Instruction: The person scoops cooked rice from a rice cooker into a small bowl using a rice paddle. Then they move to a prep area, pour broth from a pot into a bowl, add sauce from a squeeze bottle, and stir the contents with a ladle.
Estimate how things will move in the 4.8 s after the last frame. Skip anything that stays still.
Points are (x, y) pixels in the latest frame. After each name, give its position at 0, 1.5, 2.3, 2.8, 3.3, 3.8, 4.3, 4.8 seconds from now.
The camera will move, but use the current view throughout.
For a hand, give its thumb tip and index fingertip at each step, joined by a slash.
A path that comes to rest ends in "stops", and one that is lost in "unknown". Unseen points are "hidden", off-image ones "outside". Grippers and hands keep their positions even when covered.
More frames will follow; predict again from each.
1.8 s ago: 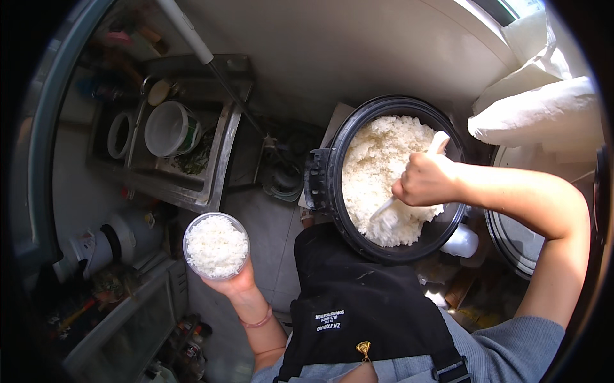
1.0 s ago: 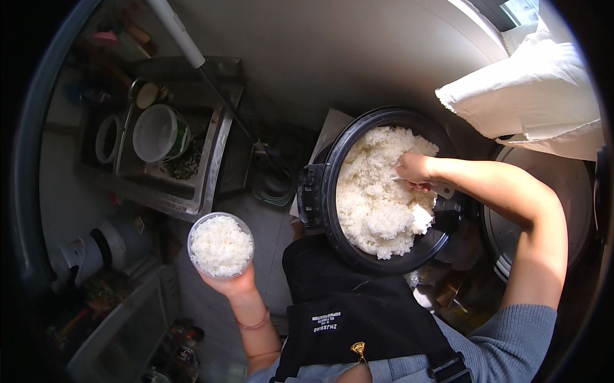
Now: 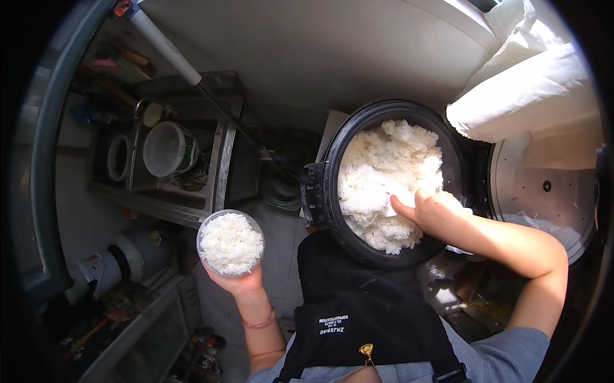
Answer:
white slotted rice paddle: (395, 204) (384, 191) (429, 177) (407, 189) (420, 204) (427, 171) (403, 161) (401, 184)
right hand: (420, 209)/(395, 196) (416, 200)/(406, 185) (421, 180)/(428, 185) (432, 203)/(422, 185) (442, 224)/(439, 211) (421, 172)/(426, 176) (414, 174)/(416, 165) (417, 201)/(411, 179)

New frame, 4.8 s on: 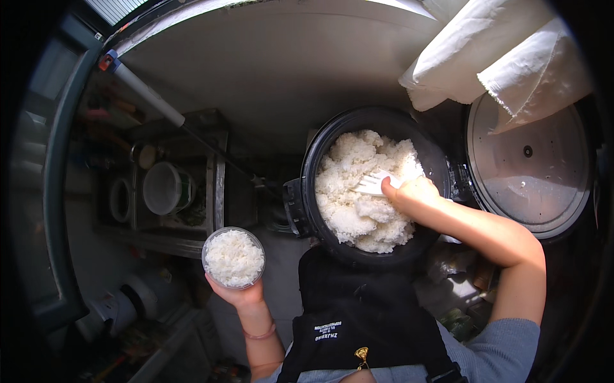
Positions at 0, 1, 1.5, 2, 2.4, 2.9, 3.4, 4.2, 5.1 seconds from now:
white slotted rice paddle: (381, 186) (398, 194) (386, 240) (418, 234) (395, 223) (426, 193) (407, 229) (413, 229) (397, 234)
right hand: (399, 199)/(389, 179) (419, 209)/(417, 198) (411, 253)/(410, 245) (444, 250)/(444, 243) (415, 225)/(411, 221) (453, 204)/(458, 201) (413, 232)/(424, 234) (425, 228)/(440, 237) (403, 231)/(412, 242)

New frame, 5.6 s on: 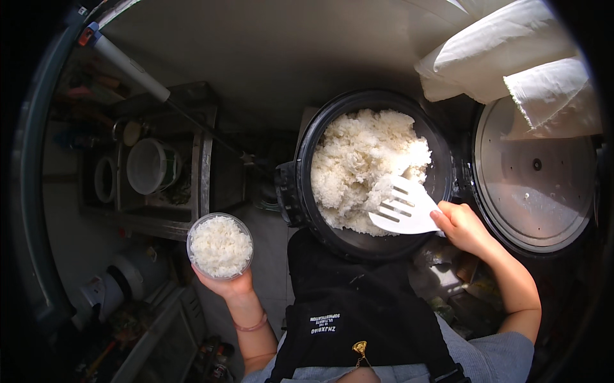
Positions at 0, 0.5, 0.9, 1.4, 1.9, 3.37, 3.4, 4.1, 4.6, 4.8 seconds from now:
white slotted rice paddle: (413, 209) (449, 160) (417, 205) (397, 207) (399, 217) (374, 139) (376, 139) (391, 201) (363, 182) (361, 188)
right hand: (433, 213)/(441, 220) (469, 166)/(482, 168) (436, 209)/(438, 206) (399, 213)/(410, 213) (410, 213)/(426, 226) (349, 166)/(350, 162) (348, 166)/(348, 162) (415, 200)/(417, 196) (385, 186)/(386, 182) (381, 192)/(382, 188)

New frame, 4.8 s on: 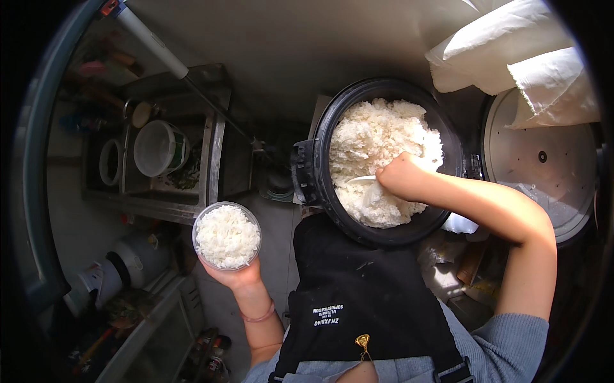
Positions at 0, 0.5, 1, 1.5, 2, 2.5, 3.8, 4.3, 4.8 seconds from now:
white slotted rice paddle: (370, 179) (400, 209) (427, 187) (416, 108) (411, 166) (358, 134) (368, 151) (419, 204) (398, 184)
right hand: (391, 183)/(391, 179) (401, 204)/(409, 217) (457, 203)/(458, 197) (382, 132)/(383, 131) (417, 183)/(417, 176) (383, 137)/(385, 133) (386, 158)/(390, 154) (451, 220)/(450, 216) (417, 190)/(416, 185)

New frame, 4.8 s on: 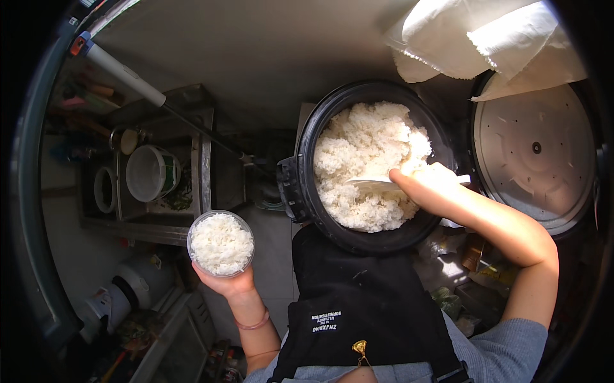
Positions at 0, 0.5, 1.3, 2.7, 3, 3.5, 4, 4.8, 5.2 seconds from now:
white slotted rice paddle: (384, 181) (400, 159) (425, 139) (409, 209) (409, 209) (409, 209) (409, 209) (391, 226) (370, 157)
right hand: (404, 184)/(403, 179) (423, 188)/(420, 171) (441, 160)/(443, 147) (388, 165)/(391, 160) (389, 163)/(388, 161) (412, 167)/(413, 164) (479, 254)/(479, 240) (417, 230)/(414, 225) (387, 161)/(391, 154)

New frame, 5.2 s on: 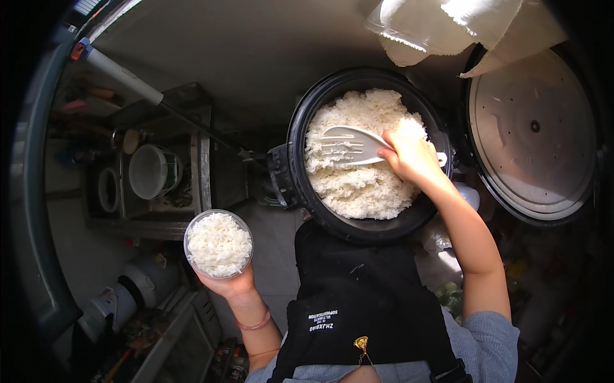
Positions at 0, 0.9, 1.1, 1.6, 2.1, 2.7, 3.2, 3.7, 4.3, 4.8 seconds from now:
clear plastic bowl of rice: (222, 249) (225, 256) (229, 260) (236, 272) (236, 266) (228, 262) (229, 264) (226, 250) (227, 254) (228, 254)
white slotted rice paddle: (367, 147) (413, 150) (415, 155) (416, 166) (426, 177) (369, 129) (440, 124) (397, 142) (411, 154) (423, 165)
right hand: (385, 150)/(390, 143) (423, 148)/(425, 145) (425, 158)/(428, 156) (419, 171)/(423, 167) (433, 164)/(447, 169) (377, 118)/(393, 116) (472, 121)/(469, 114) (407, 144)/(413, 141) (418, 161)/(428, 155) (438, 156)/(449, 149)

